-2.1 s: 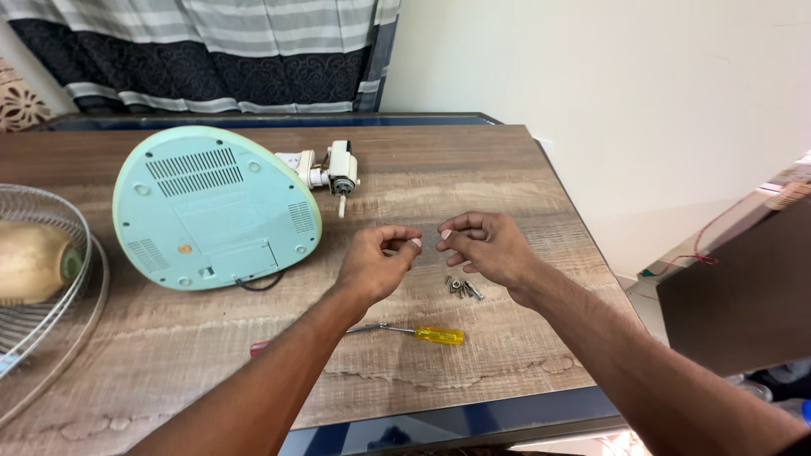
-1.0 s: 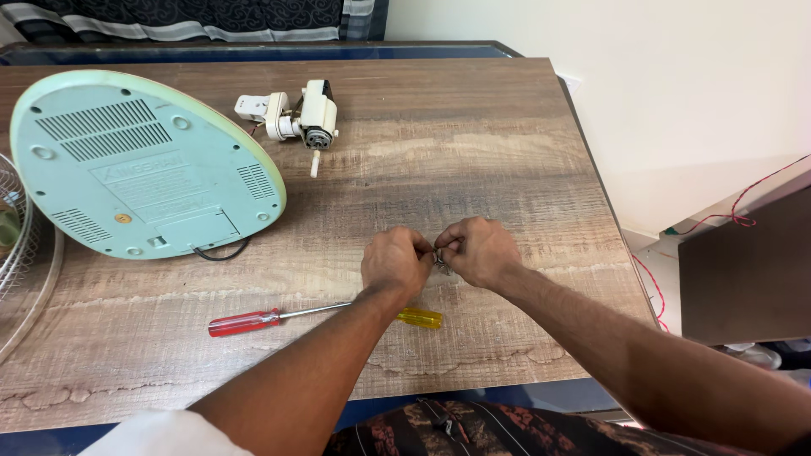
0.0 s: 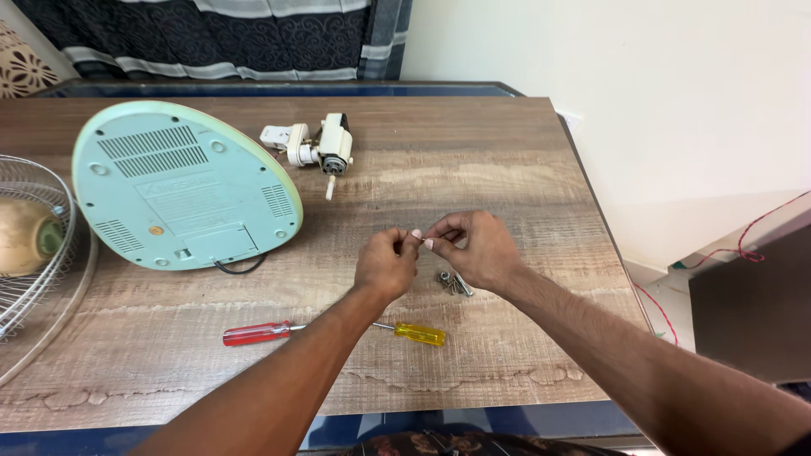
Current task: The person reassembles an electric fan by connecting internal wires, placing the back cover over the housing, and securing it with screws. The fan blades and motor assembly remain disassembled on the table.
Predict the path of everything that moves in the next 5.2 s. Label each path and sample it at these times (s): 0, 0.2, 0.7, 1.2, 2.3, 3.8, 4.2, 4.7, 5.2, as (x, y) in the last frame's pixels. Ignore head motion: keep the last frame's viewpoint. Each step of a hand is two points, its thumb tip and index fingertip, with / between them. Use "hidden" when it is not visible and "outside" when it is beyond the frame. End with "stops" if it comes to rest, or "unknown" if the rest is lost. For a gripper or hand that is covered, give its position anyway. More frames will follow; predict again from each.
small metal screw: (423, 238) (416, 225) (400, 210) (355, 228) (110, 337) outside outside (23, 263) (51, 216)
left hand: (421, 235)/(418, 257) (412, 217)/(415, 235) (394, 217)/(396, 211) (351, 230)/(357, 224) (86, 332)/(133, 330) outside outside outside/(46, 261) (34, 208)/(76, 229)
right hand: (430, 247)/(433, 244) (421, 236)/(426, 231) (407, 219)/(407, 208) (364, 235)/(370, 230) (104, 360)/(130, 345) outside outside outside/(36, 268) (45, 230)/(62, 217)

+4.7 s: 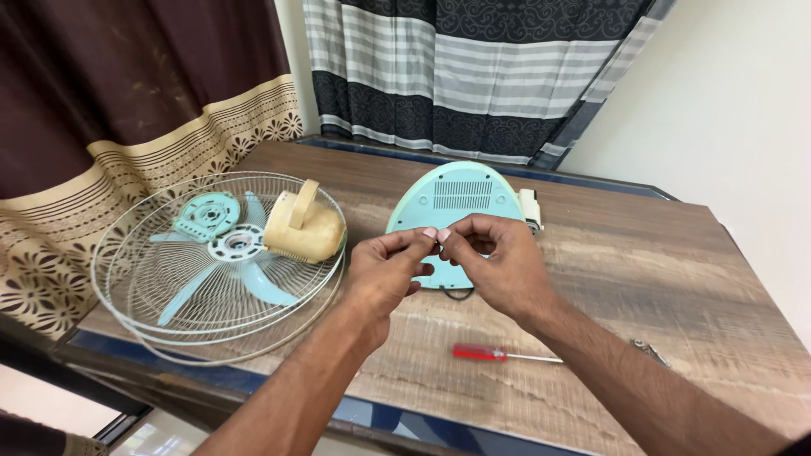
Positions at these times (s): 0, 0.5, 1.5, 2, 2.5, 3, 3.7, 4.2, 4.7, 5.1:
small metal screw: (438, 239) (450, 214) (452, 178) (455, 177) (452, 181) (450, 174) stops
left hand: (432, 236)/(437, 242) (445, 207)/(447, 227) (437, 179)/(434, 176) (461, 187)/(443, 155) (456, 190)/(452, 168) (452, 193)/(450, 170) (450, 193)/(449, 169) (456, 188)/(448, 175) (457, 194)/(454, 173) (457, 192)/(455, 169)
right hand: (439, 235)/(439, 245) (453, 222)/(452, 217) (456, 186)/(458, 187) (459, 185)/(467, 187) (456, 190)/(466, 189) (455, 185)/(462, 183) (457, 180)/(465, 180) (447, 180)/(456, 190) (460, 179)/(476, 174) (452, 174)/(463, 171)

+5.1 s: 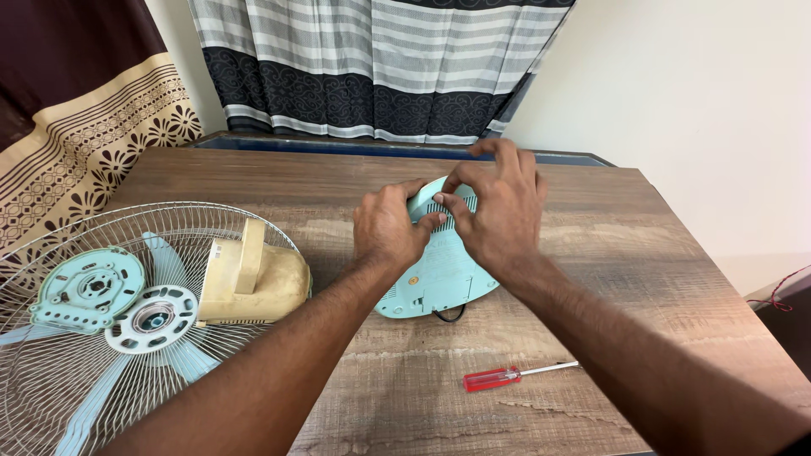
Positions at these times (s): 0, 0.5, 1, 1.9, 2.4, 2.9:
left hand: (446, 220)/(435, 189) (442, 218)/(432, 193) (433, 216)/(430, 192) (442, 217)/(431, 192) (461, 248)/(449, 226) (509, 357)/(496, 328)
right hand: (438, 200)/(451, 195) (439, 202)/(452, 211) (433, 204)/(443, 204) (447, 213)/(456, 225) (483, 250)/(486, 259) (532, 325)/(521, 328)

